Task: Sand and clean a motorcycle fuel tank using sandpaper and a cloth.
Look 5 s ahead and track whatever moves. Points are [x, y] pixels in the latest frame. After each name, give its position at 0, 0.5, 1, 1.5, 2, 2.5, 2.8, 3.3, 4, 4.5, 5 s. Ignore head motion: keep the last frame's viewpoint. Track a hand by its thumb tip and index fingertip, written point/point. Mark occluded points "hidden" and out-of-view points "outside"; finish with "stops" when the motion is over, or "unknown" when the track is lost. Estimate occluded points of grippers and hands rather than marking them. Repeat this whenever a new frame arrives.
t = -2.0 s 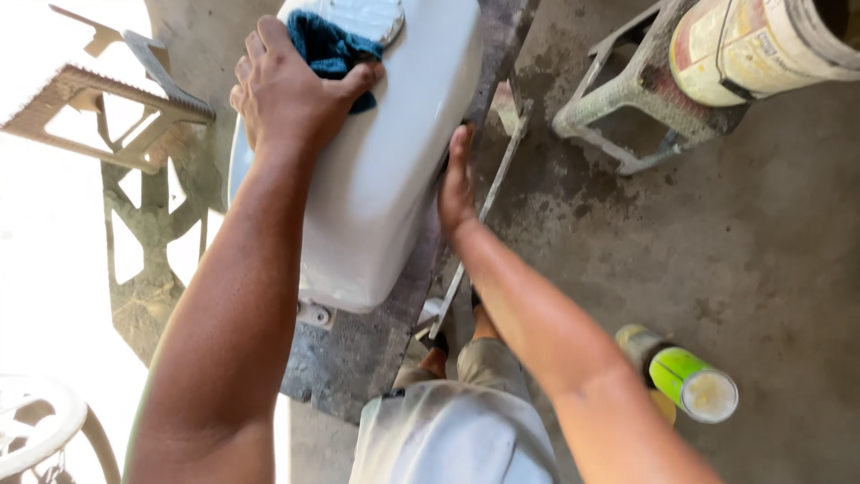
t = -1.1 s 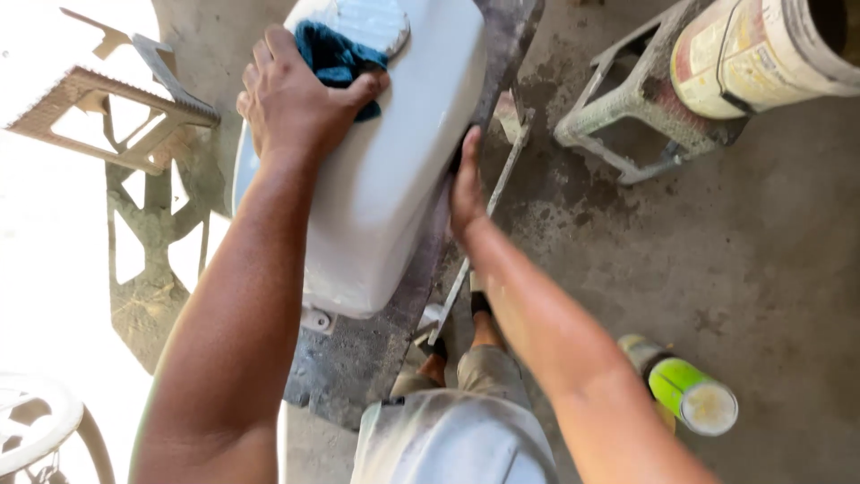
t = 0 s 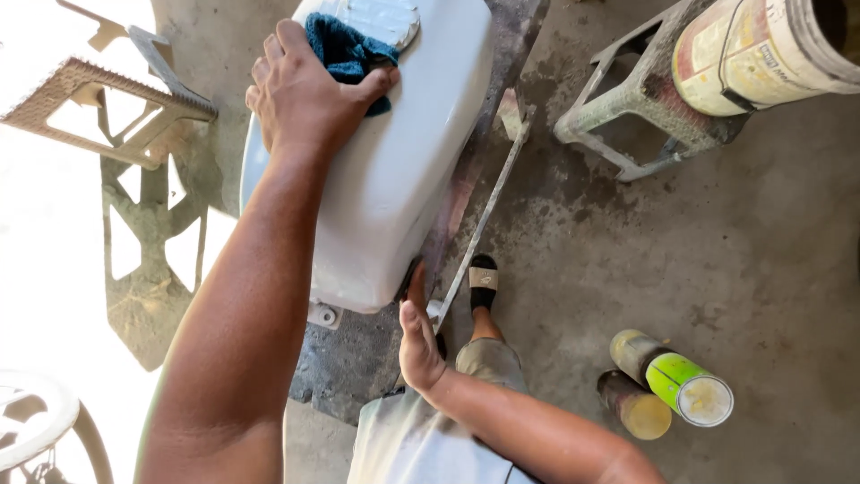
blue cloth: [348, 51] [349, 59] [351, 55] [358, 65] [357, 58] [356, 55] [354, 59] [353, 62] [369, 125] [380, 203] [423, 330]
black folded sandpaper: [407, 280] [417, 260] [426, 240] [436, 220] [440, 206] [435, 208] [482, 117] [465, 107] [467, 154] [458, 223] [523, 314]
left hand: [387, 76]/[304, 47] [388, 84]/[306, 53] [392, 82]/[308, 49] [396, 90]/[309, 52] [395, 84]/[311, 51] [392, 82]/[310, 47] [392, 84]/[309, 53] [390, 79]/[304, 50] [372, 151]/[337, 127] [384, 224]/[353, 204] [418, 335]/[410, 314]
right hand: [417, 290]/[426, 242] [439, 217]/[441, 204] [449, 211]/[452, 199] [425, 256]/[447, 202] [432, 228]/[457, 175] [433, 236]/[456, 180] [516, 82]/[454, 78] [488, 71]/[502, 49] [454, 146]/[486, 122] [457, 215]/[467, 194] [535, 290]/[512, 277]

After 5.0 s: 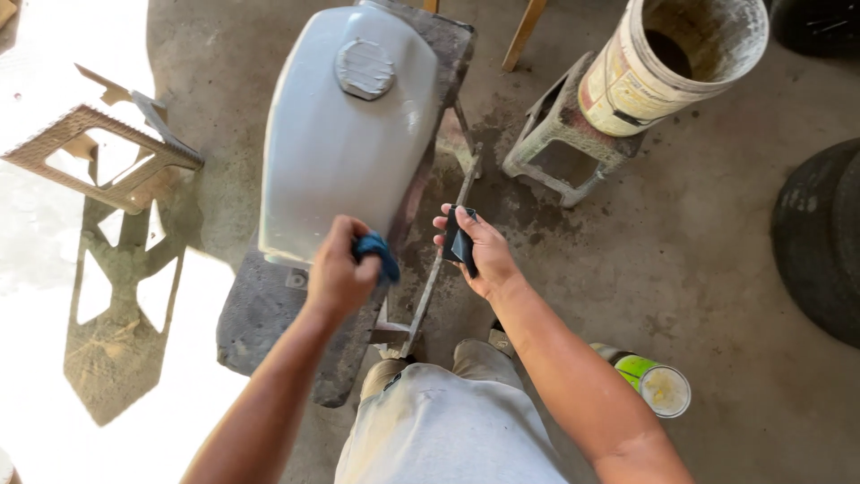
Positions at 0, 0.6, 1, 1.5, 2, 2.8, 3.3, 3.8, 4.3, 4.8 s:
blue cloth: [376, 253] [629, 297] [680, 227] [715, 41] [793, 2] [754, 20] outside outside outside outside
black folded sandpaper: [458, 238] [668, 243] [730, 194] [782, 70] [792, 12] outside [701, 4] [658, 8] [668, 11] outside
left hand: [370, 250]/[363, 233] [660, 249]/[654, 251] [714, 193]/[709, 198] [786, 95]/[795, 25] [821, 16]/outside outside [707, 4]/[688, 7] [656, 3]/[653, 13] [673, 11]/[664, 10] outside
right hand: [462, 211]/[446, 210] [711, 212]/[666, 209] [759, 191]/[735, 165] [780, 76]/[773, 58] [805, 12]/[790, 7] outside [699, 10]/[697, 7] [634, 84]/[617, 69] outside outside

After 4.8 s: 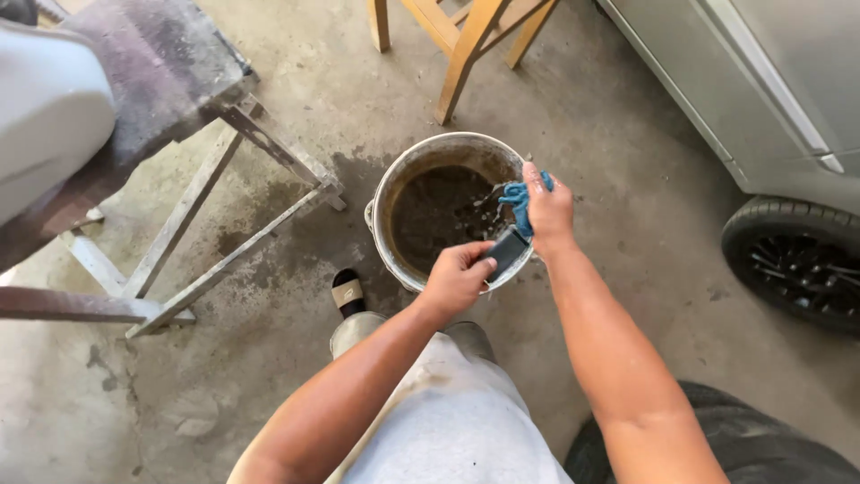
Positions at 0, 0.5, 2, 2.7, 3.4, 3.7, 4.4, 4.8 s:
blue cloth: [521, 202] [506, 188] [9, 179] outside outside outside outside outside
black folded sandpaper: [504, 253] [476, 226] outside outside outside outside outside outside
left hand: [492, 260]/[501, 248] [474, 238]/[481, 218] outside outside outside outside outside outside
right hand: [524, 165]/[522, 186] [498, 174]/[497, 179] outside/[63, 156] outside outside outside outside outside

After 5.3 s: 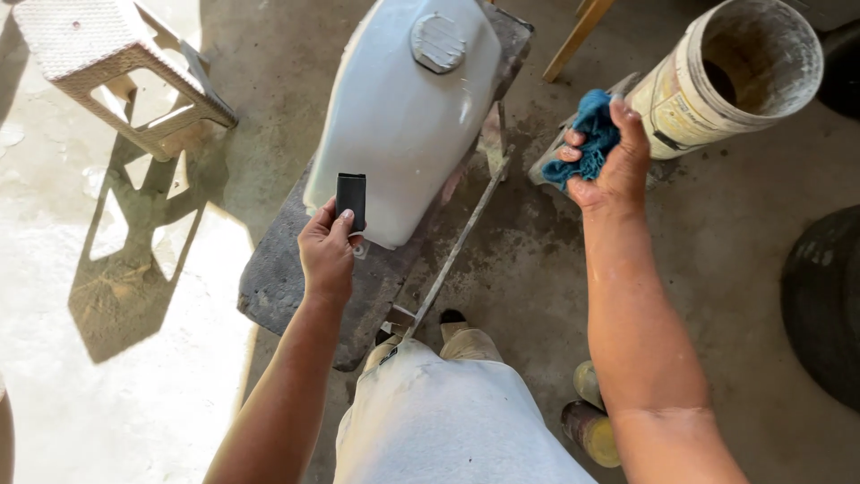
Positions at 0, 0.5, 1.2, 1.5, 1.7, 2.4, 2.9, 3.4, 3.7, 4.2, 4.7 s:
blue cloth: [587, 138] [619, 156] [421, 175] [420, 94] [408, 127] [406, 312] [384, 297] [411, 156] [426, 66] [403, 29] [404, 19]
black folded sandpaper: [351, 202] [442, 198] [319, 222] [308, 231] [310, 227] [391, 269] [406, 260] [481, 193] [490, 135] [483, 108] [488, 106]
left hand: [349, 211]/[347, 194] [438, 208]/[437, 188] [319, 235]/[313, 216] [308, 241]/[305, 226] [309, 234]/[305, 218] [382, 282]/[386, 260] [384, 299]/[385, 291] [430, 187]/[425, 136] [448, 85]/[433, 34] [434, 42]/[394, 0] [429, 31]/outside
right hand: [609, 113]/[604, 105] [622, 126]/[650, 127] [374, 207]/[357, 176] [413, 117]/[406, 89] [401, 168]/[389, 139] [394, 273]/[387, 269] [413, 263]/[416, 272] [483, 192]/[481, 191] [489, 132]/[488, 132] [483, 108]/[483, 110] [480, 113]/[489, 100]

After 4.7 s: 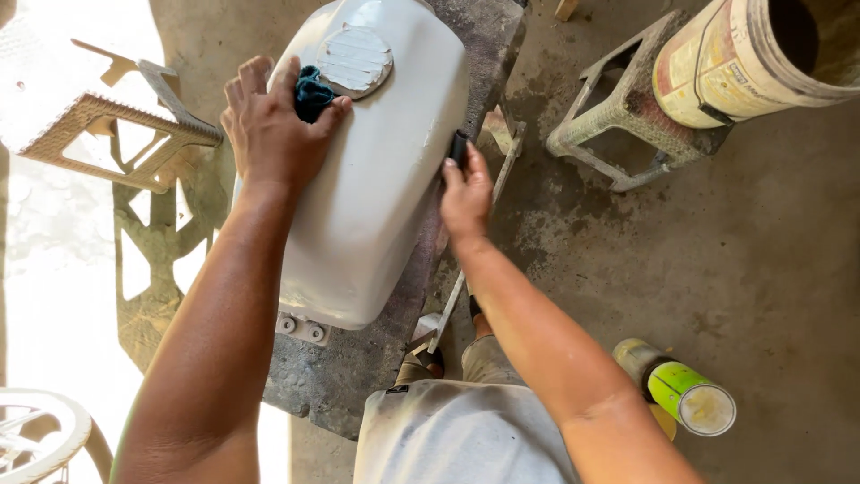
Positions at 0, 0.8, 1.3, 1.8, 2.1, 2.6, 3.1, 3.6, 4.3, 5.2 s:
blue cloth: [313, 94] [331, 115] [331, 109] [328, 101] stops
black folded sandpaper: [457, 151] [455, 138] [454, 143] [442, 170] [456, 129] [458, 119] [434, 119] [387, 189] [419, 83] [413, 178]
left hand: [350, 105]/[294, 65] [381, 170]/[376, 122] [382, 159]/[373, 111] [383, 152]/[372, 103] [384, 153]/[372, 104] [384, 155]/[373, 106] [381, 149]/[373, 103] [369, 138]/[371, 100] stops
right hand: [448, 163]/[458, 139] [450, 143]/[448, 126] [450, 149]/[454, 133] [441, 179]/[445, 164] [457, 135]/[460, 118] [456, 141]/[462, 122] [441, 136]/[432, 115] [417, 171]/[401, 155] [416, 114]/[428, 72] [392, 176]/[415, 144]

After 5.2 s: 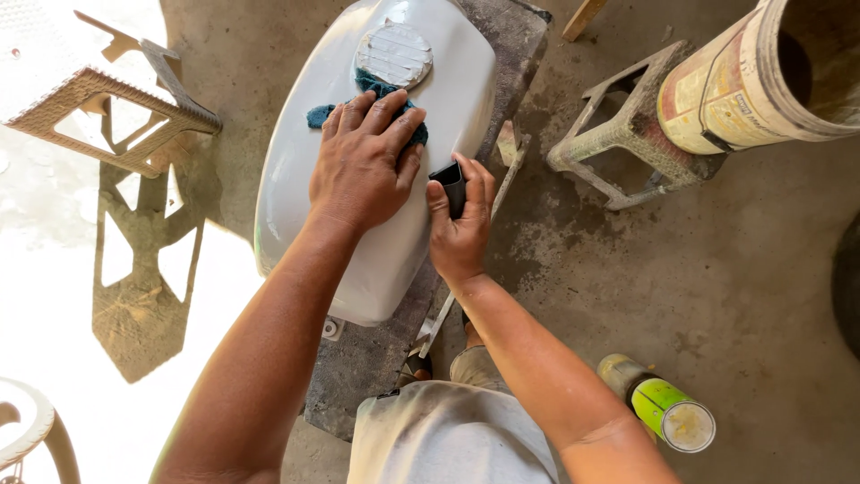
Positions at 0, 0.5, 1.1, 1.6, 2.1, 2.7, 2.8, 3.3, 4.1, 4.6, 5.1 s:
blue cloth: [380, 105] [424, 238] [445, 291] [425, 439] outside outside outside outside outside outside outside
black folded sandpaper: [450, 187] [488, 222] [478, 277] [454, 388] [446, 477] outside outside [663, 471] outside outside [598, 476]
left hand: [415, 149]/[417, 108] [464, 258]/[432, 229] [467, 301]/[447, 276] [431, 414]/[432, 389] outside/[434, 467] outside outside outside/[612, 480] outside/[550, 479] outside/[558, 483] outside
right hand: [431, 183]/[454, 154] [492, 197]/[490, 192] [479, 252]/[474, 249] [470, 385]/[465, 366] outside/[473, 463] outside/[557, 476] outside outside/[684, 465] outside outside outside

